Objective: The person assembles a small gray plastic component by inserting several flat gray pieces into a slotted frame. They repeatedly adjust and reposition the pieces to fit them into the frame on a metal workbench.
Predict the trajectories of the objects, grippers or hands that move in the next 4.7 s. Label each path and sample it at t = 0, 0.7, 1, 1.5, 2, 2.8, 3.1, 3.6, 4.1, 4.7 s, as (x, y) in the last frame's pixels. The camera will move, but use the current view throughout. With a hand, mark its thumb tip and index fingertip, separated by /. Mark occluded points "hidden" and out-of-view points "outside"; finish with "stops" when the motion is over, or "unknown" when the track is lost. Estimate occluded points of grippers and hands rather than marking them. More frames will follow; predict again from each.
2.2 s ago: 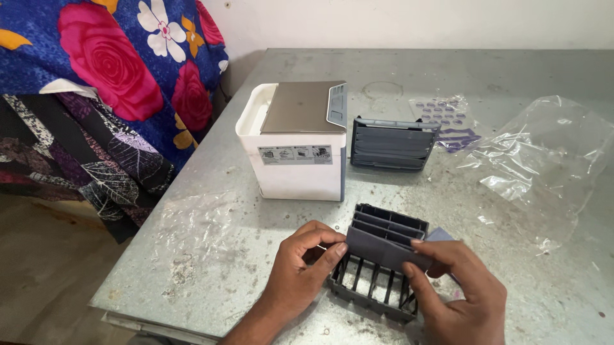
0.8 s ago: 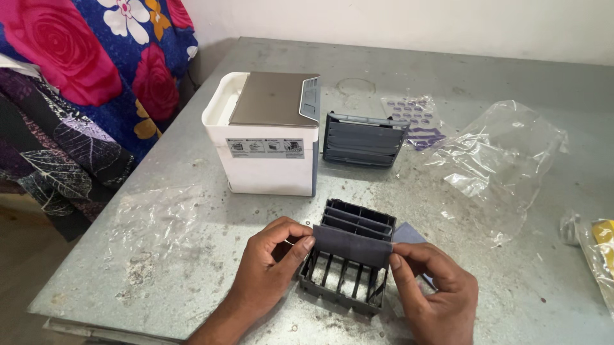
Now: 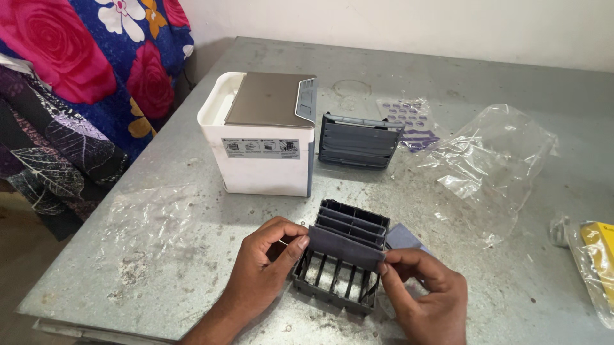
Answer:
left hand: (307, 242)/(311, 246) (305, 240)/(309, 246) (307, 242)/(309, 244) (309, 247)/(311, 246) (309, 246)/(311, 244) (309, 246)/(310, 246) (309, 245)/(310, 245) (309, 245)/(311, 242) (314, 253)/(304, 212) (319, 289)/(312, 231)
right hand: (383, 266)/(385, 259) (376, 271)/(379, 259) (378, 269)/(382, 257) (384, 266)/(384, 264) (379, 269)/(384, 250) (374, 265)/(376, 261) (374, 266)/(374, 260) (372, 265)/(372, 256) (343, 311)/(395, 233) (360, 294)/(397, 220)

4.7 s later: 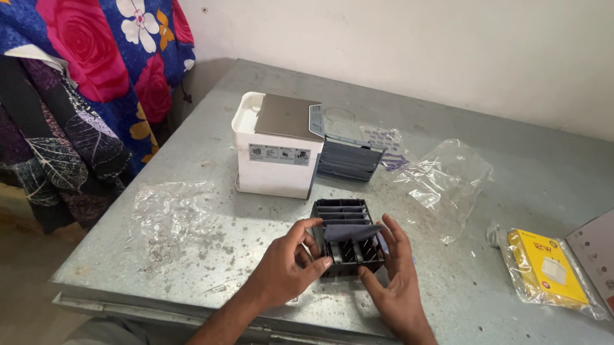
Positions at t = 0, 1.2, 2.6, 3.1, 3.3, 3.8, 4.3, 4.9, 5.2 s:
black slotted plastic frame: (347, 240) (330, 252) (330, 248) (331, 248) (332, 247) (333, 248) stops
flat dark gray insert sheet: (351, 232) (343, 244) (342, 237) (342, 238) (341, 239) (341, 239) (341, 243) stops
left hand: (329, 262)/(322, 222) (299, 221)/(302, 211) (331, 212)/(338, 211) (332, 216)/(338, 214) (333, 215)/(338, 214) (325, 204)/(331, 197) (330, 219)/(337, 214) (344, 276)/(309, 221) (334, 287)/(308, 208)
right hand: (358, 269)/(388, 215) (352, 272)/(374, 220) (338, 279)/(347, 246) (338, 278)/(347, 247) (338, 278)/(347, 251) (339, 277)/(362, 237) (335, 281)/(350, 247) (371, 248)/(379, 212) (375, 249)/(363, 227)

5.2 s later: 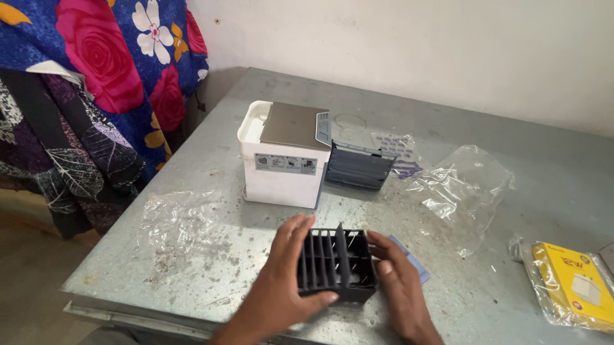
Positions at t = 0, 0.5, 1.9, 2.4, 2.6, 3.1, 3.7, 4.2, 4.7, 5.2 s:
black slotted plastic frame: (335, 265) (328, 243) (337, 241) (337, 241) (337, 241) (337, 241) (337, 241) (335, 239) (338, 245) (329, 250)
flat dark gray insert sheet: (342, 256) (334, 243) (338, 239) (338, 238) (338, 238) (338, 239) (338, 239) (333, 238) (328, 240) (325, 245)
left hand: (338, 301)/(312, 218) (308, 261)/(309, 199) (316, 239)/(310, 238) (317, 238)/(313, 237) (316, 238)/(311, 237) (317, 238)/(313, 234) (324, 246)/(317, 223) (338, 295)/(318, 203) (310, 275)/(318, 207) (300, 277)/(327, 224)
right hand: (382, 262)/(370, 237) (367, 257)/(368, 238) (364, 244)/(364, 241) (365, 244)/(366, 238) (364, 243)/(364, 243) (365, 244)/(368, 237) (365, 243)/(367, 234) (393, 239)/(386, 226) (384, 242)/(381, 244) (330, 283)/(331, 251)

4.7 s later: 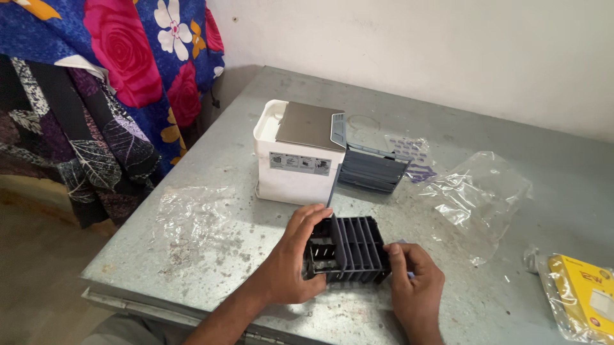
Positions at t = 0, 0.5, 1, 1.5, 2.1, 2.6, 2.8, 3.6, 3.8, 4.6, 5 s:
black slotted plastic frame: (347, 249) (339, 254) (339, 254) (345, 253) (342, 255) (342, 256) (342, 256) (343, 254) (342, 251) (335, 253) (337, 260)
flat dark gray insert sheet: (338, 243) (335, 249) (336, 249) (343, 250) (341, 251) (341, 253) (342, 253) (343, 255) (342, 252) (327, 242) (334, 245)
left hand: (319, 278)/(329, 210) (309, 280)/(337, 228) (309, 281)/(337, 228) (326, 289)/(332, 224) (315, 234)/(323, 224) (319, 234)/(325, 232) (319, 235)/(325, 233) (347, 312)/(343, 233) (342, 299)/(341, 229) (300, 261)/(321, 208) (295, 242)/(307, 207)
right hand: (394, 247)/(391, 249) (339, 287)/(341, 255) (336, 286)/(337, 255) (344, 282)/(368, 257) (360, 288)/(364, 280) (361, 289)/(364, 283) (360, 290)/(362, 282) (372, 271)/(385, 242) (367, 271)/(381, 240) (390, 264)/(387, 259) (381, 253)/(377, 244)

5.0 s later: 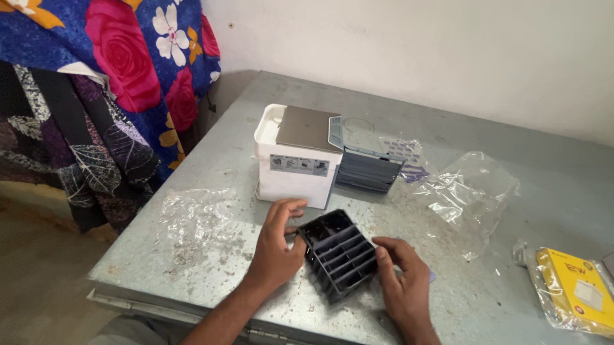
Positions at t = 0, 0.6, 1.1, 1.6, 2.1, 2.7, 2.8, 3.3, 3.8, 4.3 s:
black slotted plastic frame: (339, 256) (342, 256) (343, 255) (336, 255) (342, 235) (346, 254) (347, 254) (341, 257) stops
flat dark gray insert sheet: (335, 241) (338, 242) (338, 241) (335, 240) (336, 227) (344, 251) (344, 251) (344, 258) stops
left hand: (298, 239)/(308, 206) (319, 244)/(316, 241) (318, 243)/(314, 244) (304, 225)/(310, 219) (305, 225)/(312, 212) (308, 228)/(311, 225) (313, 232)/(317, 226) (322, 249)/(323, 242) (321, 252)/(317, 254) (320, 252)/(317, 255)
right hand: (380, 248)/(377, 240) (350, 265)/(360, 225) (351, 268)/(359, 227) (327, 305)/(346, 254) (377, 257)/(382, 241) (390, 253)/(396, 231) (390, 251)/(402, 230) (381, 252)/(384, 240) (373, 260)/(374, 261) (374, 260)/(374, 263)

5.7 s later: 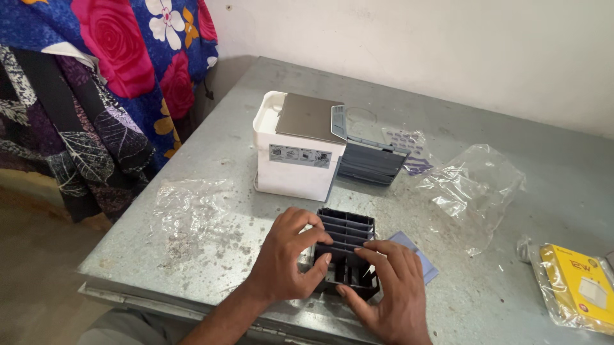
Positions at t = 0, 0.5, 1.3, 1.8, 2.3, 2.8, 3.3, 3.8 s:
flat dark gray insert sheet: (344, 252) (346, 252) (336, 261) (329, 253) (326, 252) (329, 251) stops
left hand: (326, 259)/(324, 247) (325, 259)/(325, 249) (318, 242)/(313, 207) (339, 289)/(325, 223) (326, 286)/(321, 216) (311, 286)/(324, 248) (312, 287)/(325, 254) (313, 285)/(326, 254)
right hand: (339, 287)/(359, 252) (340, 288)/(359, 255) (365, 279)/(367, 254) (395, 252)/(382, 261) (385, 254)/(378, 250) (366, 279)/(357, 232) (372, 248)/(339, 223) (368, 246)/(338, 226)

